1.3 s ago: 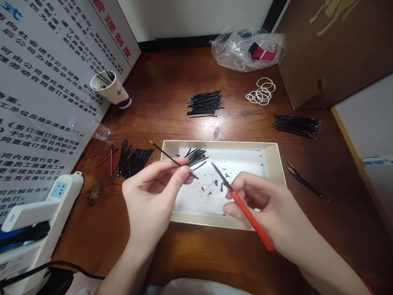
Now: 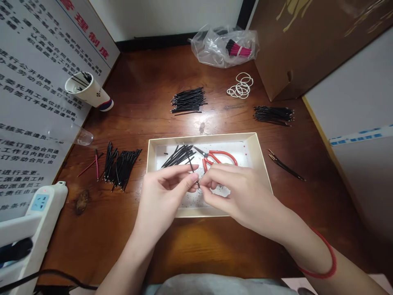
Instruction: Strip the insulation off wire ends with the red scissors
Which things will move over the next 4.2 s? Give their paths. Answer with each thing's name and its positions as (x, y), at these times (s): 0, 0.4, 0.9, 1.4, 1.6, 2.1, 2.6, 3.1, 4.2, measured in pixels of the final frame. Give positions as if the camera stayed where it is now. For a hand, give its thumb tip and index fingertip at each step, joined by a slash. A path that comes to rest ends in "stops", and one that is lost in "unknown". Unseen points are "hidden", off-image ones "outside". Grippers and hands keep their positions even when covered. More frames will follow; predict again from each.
short black wire: (193, 170) (194, 167) (189, 167) (183, 162) (185, 163) (188, 175) (196, 162) (190, 159) (195, 179)
left hand: (201, 176)/(200, 168) (203, 177)/(202, 184) (199, 177)/(201, 187) (200, 173)/(200, 183) (200, 175)/(198, 185) (204, 186)/(192, 198) (205, 180)/(200, 189) (206, 185)/(203, 194) (202, 174)/(203, 187)
right hand: (205, 185)/(206, 195) (209, 179)/(209, 191) (208, 186)/(210, 192) (203, 180)/(200, 188) (205, 181)/(200, 192) (201, 188)/(201, 196) (205, 178)/(206, 187) (207, 179)/(207, 189) (227, 169)/(230, 180)

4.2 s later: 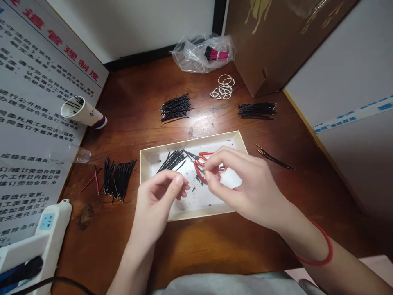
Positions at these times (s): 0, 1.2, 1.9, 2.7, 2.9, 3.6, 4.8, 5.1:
short black wire: (182, 182) (182, 174) (185, 163) (195, 160) (189, 166) (174, 178) (179, 165) (173, 171)
left hand: (186, 176)/(190, 188) (193, 179)/(186, 195) (197, 183)/(198, 201) (192, 192)/(193, 213) (182, 174)/(189, 187) (182, 176)/(182, 198) (191, 183)/(184, 207) (188, 188)/(186, 209)
right hand: (209, 169)/(210, 179) (187, 194)/(190, 204) (194, 179)/(199, 193) (200, 185)/(202, 195) (197, 180)/(202, 194) (189, 190)/(184, 196) (195, 190)/(197, 199) (194, 190)/(196, 198)

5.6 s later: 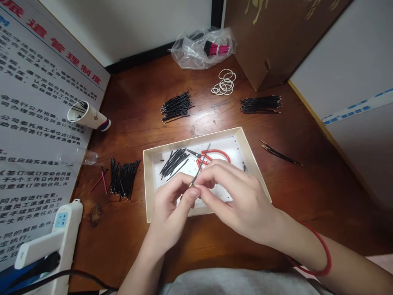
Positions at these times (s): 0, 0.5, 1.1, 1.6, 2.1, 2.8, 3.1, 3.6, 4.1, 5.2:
red-handled scissors: (208, 158) (208, 158) (208, 158) (208, 158) (208, 158) (208, 158) (208, 158) (208, 158) (208, 158) (188, 160)
short black wire: (200, 166) (191, 159) (187, 157) (180, 163) (196, 164) (189, 165) (183, 157) (187, 162) (179, 172) (106, 183)
left hand: (198, 186)/(201, 195) (196, 186)/(199, 200) (193, 182)/(194, 197) (197, 184)/(195, 200) (195, 187)/(191, 206) (182, 188)/(171, 213) (183, 178)/(184, 200) (197, 186)/(194, 207) (198, 182)/(197, 198) (112, 179)/(102, 176)
right hand: (198, 183)/(201, 195) (199, 182)/(201, 195) (196, 183)/(195, 185) (197, 183)/(197, 193) (197, 189)/(201, 202) (211, 172)/(214, 182) (200, 178)/(209, 190) (200, 182)/(196, 190) (199, 182)/(202, 194) (199, 160)/(191, 159)

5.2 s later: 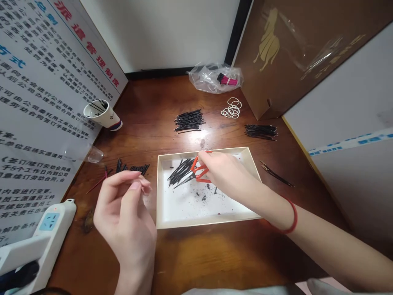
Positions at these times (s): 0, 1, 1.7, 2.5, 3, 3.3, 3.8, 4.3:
red-handled scissors: (198, 170) (224, 176) (232, 209) (227, 211) (227, 212) (228, 213) (234, 210) (234, 211)
short black wire: (140, 184) (201, 183) (175, 168) (172, 168) (173, 169) (174, 169) (173, 173) (170, 180)
left hand: (143, 180)/(139, 176) (211, 184)/(202, 180) (191, 173)/(185, 162) (187, 175)/(184, 162) (190, 175)/(186, 162) (192, 177)/(187, 165) (189, 175)/(185, 172) (189, 176)/(183, 179)
right hand: (209, 171)/(203, 170) (198, 186)/(216, 178) (211, 205)/(229, 211) (211, 213)/(226, 220) (212, 211)/(225, 219) (214, 213)/(227, 220) (222, 212)/(228, 217) (219, 213)/(228, 217)

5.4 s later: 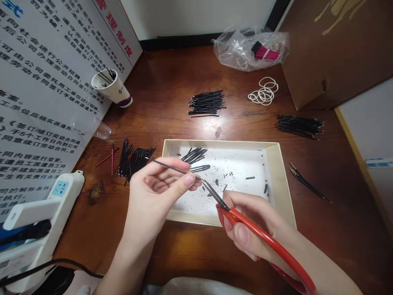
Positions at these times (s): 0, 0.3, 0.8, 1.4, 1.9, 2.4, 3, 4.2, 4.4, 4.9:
red-handled scissors: (251, 229) (248, 228) (251, 229) (250, 228) (250, 229) (250, 228) (253, 232) (238, 231) (233, 231) (237, 230)
short black wire: (173, 168) (172, 169) (169, 169) (168, 168) (168, 169) (170, 169) (176, 169) (165, 173) (164, 174) (168, 182)
left hand: (199, 172)/(188, 169) (199, 173)/(190, 162) (197, 172)/(188, 160) (196, 172)/(189, 160) (195, 174)/(189, 161) (194, 175)/(192, 163) (199, 176)/(194, 163) (188, 175)/(189, 163) (187, 177)/(189, 164) (184, 181)/(193, 170)
right hand: (229, 225)/(240, 231) (229, 229)/(238, 231) (229, 227)/(241, 231) (230, 229)/(239, 232) (229, 227)/(238, 232) (220, 228)/(239, 233) (229, 228)/(243, 232) (205, 237)/(238, 231) (202, 233)/(234, 232) (206, 237)/(235, 231)

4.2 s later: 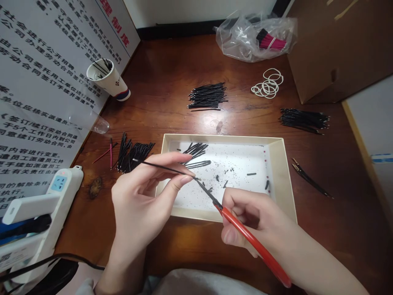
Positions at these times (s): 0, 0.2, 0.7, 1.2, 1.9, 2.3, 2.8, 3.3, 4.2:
red-handled scissors: (239, 227) (234, 227) (239, 227) (234, 227) (238, 173) (240, 168) stops
short black wire: (165, 168) (163, 169) (167, 177) (167, 188) (164, 167) (180, 173) (200, 177) (202, 182) (219, 156)
left hand: (189, 171)/(189, 158) (187, 172)/(190, 159) (184, 177)/(193, 165) (183, 176)/(203, 170) (188, 173)/(188, 155) (199, 181)/(203, 166) (207, 193)/(213, 172) (212, 195)/(218, 170) (220, 187)/(220, 199)
right hand: (206, 233)/(239, 227) (203, 229)/(235, 228) (207, 234)/(236, 227) (201, 230)/(241, 225) (239, 177)/(236, 173) (223, 187)/(218, 187) (217, 200)/(218, 212) (220, 202)/(223, 220) (225, 185)/(221, 198)

